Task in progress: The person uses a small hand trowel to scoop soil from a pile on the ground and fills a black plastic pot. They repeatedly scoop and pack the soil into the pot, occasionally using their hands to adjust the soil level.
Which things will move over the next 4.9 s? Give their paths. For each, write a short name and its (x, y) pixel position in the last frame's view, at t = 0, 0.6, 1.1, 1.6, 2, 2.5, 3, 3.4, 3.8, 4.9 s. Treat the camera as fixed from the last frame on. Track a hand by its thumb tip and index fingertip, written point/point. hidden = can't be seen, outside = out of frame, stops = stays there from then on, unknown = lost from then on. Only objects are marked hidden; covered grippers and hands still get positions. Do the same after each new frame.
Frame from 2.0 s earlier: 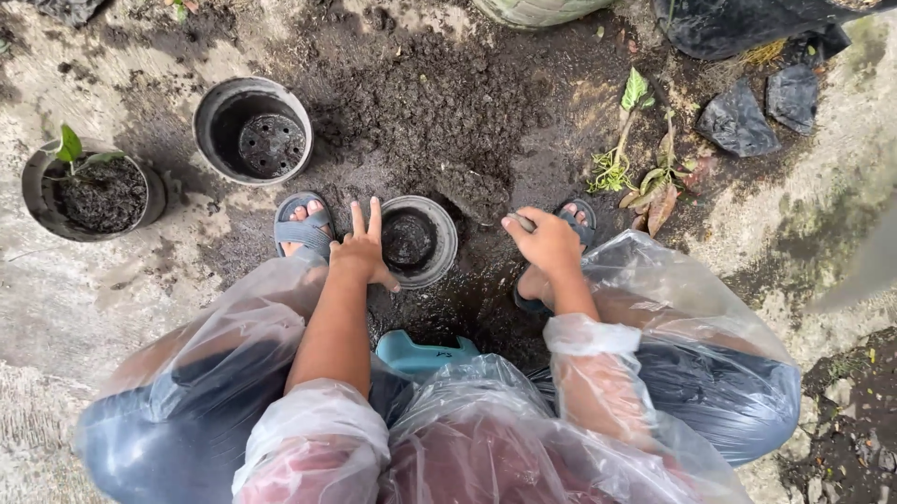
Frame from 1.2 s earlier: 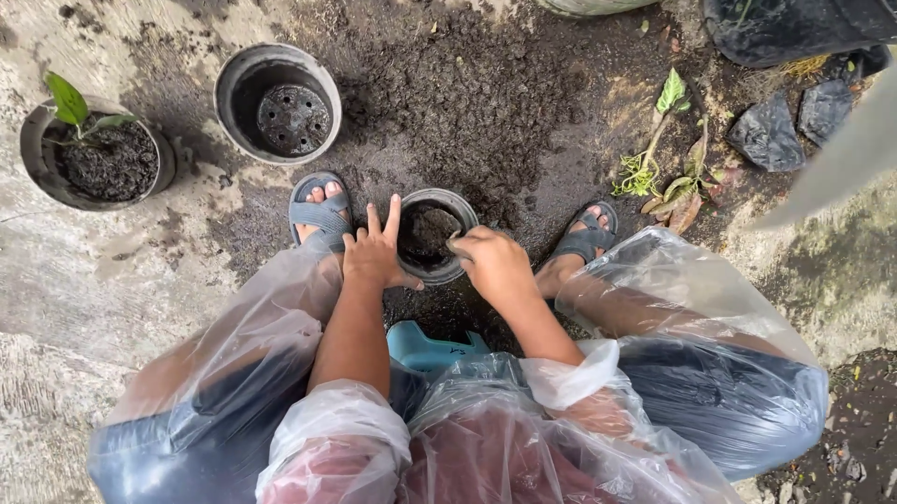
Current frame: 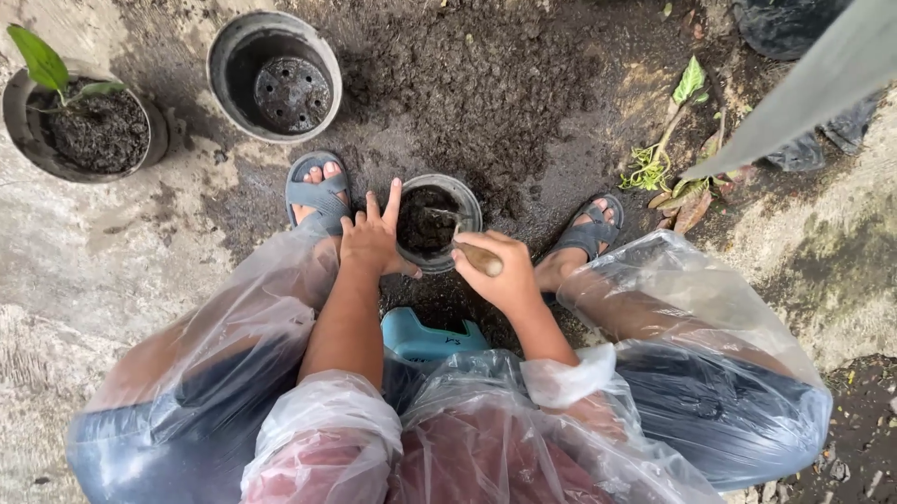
right hand: (458, 260)/(456, 243) (452, 255)/(447, 237) (457, 252)/(454, 232) (467, 259)/(460, 243) (457, 258)/(456, 240) (455, 237)/(454, 221) (468, 236)/(465, 218) (458, 244)/(455, 226) (471, 246)/(465, 230) (464, 244)/(457, 223)

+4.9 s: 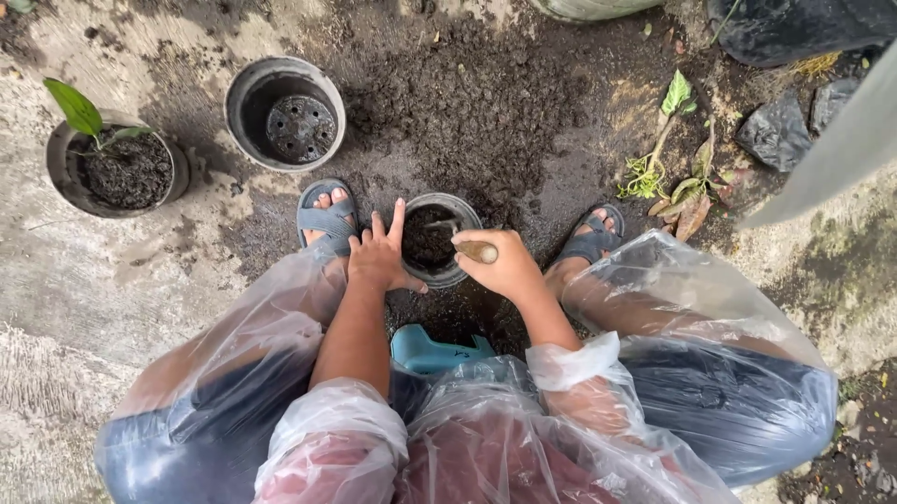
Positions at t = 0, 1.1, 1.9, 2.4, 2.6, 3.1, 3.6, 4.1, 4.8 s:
small hand trowel with wooden handle: (457, 238) (455, 238) (455, 242) (454, 245) (453, 245) (452, 249) (458, 246) (500, 261) (488, 231)
left hand: (425, 290)/(396, 202) (426, 293)/(396, 203) (424, 292)/(394, 203) (416, 293)/(400, 200) (416, 288)/(394, 202) (390, 247)/(393, 197) (381, 235)/(385, 192) (427, 216)/(430, 195) (428, 289)/(421, 202)
right hand: (462, 261)/(455, 241) (458, 262)/(455, 247) (457, 263)/(453, 247) (454, 259)/(452, 248) (446, 253)/(448, 245) (461, 269)/(459, 246) (477, 274)/(479, 266) (511, 274)/(510, 285) (496, 244)/(496, 252)

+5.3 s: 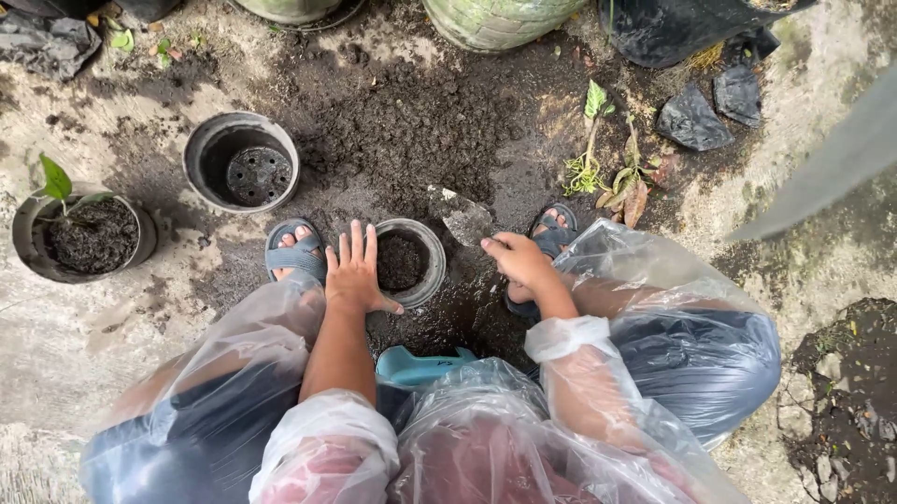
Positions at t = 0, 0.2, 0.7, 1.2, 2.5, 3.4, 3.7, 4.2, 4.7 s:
small hand trowel with wooden handle: (472, 227) (462, 238) (434, 248) (406, 281) (413, 269) (413, 278) stops
left hand: (401, 313)/(368, 227) (399, 310)/(369, 225) (371, 275)/(352, 238) (369, 256)/(356, 248) (369, 249)/(356, 242) (375, 253)/(364, 255) (369, 261)/(364, 263) (371, 262)/(358, 267) (368, 273)/(354, 274)
right hand: (488, 243)/(491, 251) (488, 258)/(487, 251) (459, 287)/(461, 269) (423, 291)/(415, 285) (428, 274)/(423, 273) (426, 279)/(420, 278) stops

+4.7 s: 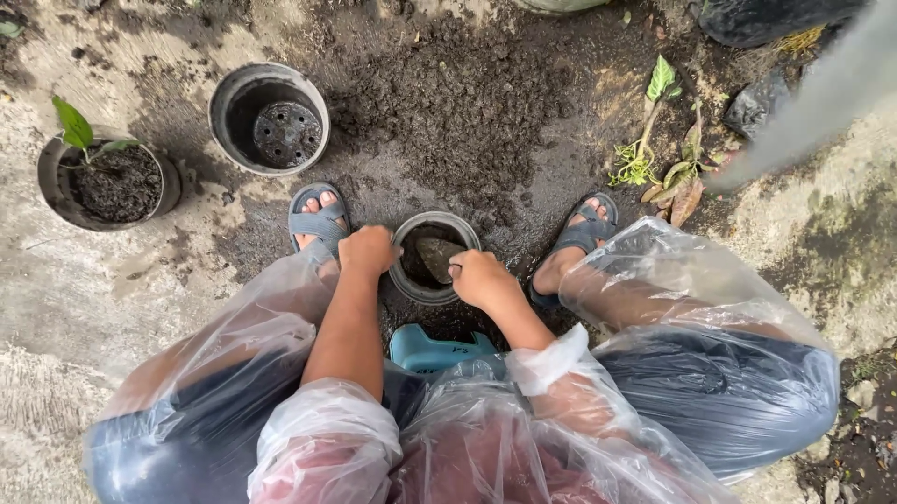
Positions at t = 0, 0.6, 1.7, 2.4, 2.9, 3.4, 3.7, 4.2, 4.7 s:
left hand: (396, 249)/(382, 249) (394, 242)/(388, 235) (404, 238)/(391, 240) (391, 248)/(382, 251) (384, 242)/(382, 250) (391, 237)/(387, 241) (407, 234)/(391, 240) (395, 238)/(388, 241) (396, 242)/(385, 244)

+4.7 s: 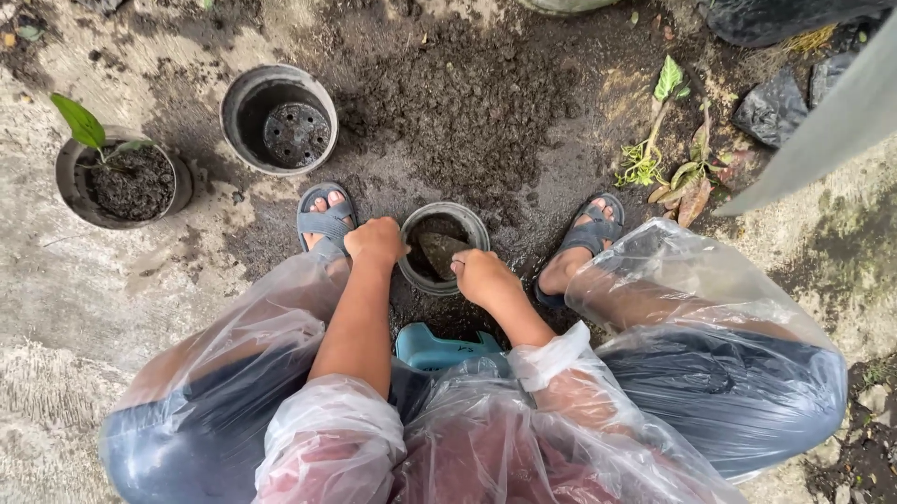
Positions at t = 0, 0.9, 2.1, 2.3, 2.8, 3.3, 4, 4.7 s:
left hand: (398, 243)/(388, 244) (395, 235)/(394, 233) (391, 242)/(384, 238) (391, 240)/(386, 228) (392, 233)/(390, 217) (387, 242)/(384, 236) (389, 236)/(397, 210) (376, 222)/(362, 173)

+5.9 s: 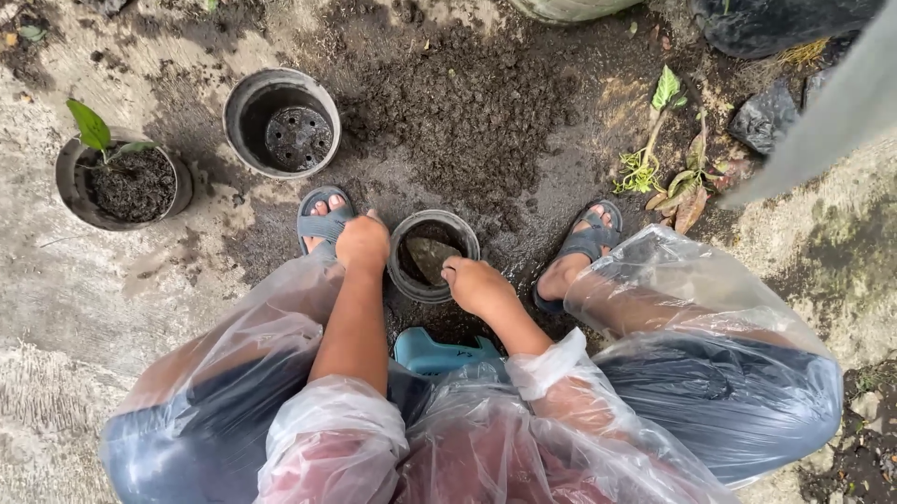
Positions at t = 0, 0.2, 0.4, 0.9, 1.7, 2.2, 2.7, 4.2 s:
small hand trowel with wooden handle: (437, 262) (444, 261) (448, 264) (441, 263) (451, 265) (479, 252) (485, 278) (466, 264)
left hand: (371, 211)/(367, 232) (383, 215)/(355, 210) (366, 219)/(349, 188) (400, 223)/(378, 213) (424, 214)/(417, 175) (413, 240)/(403, 213) (430, 230)/(421, 210) (444, 301)/(399, 232)
right hand: (451, 268)/(450, 267) (453, 268)/(454, 268) (458, 269)/(458, 268) (450, 270)/(463, 269) (460, 270)/(471, 272) (506, 286)/(505, 274) (504, 306)/(499, 286) (480, 298)/(478, 283)

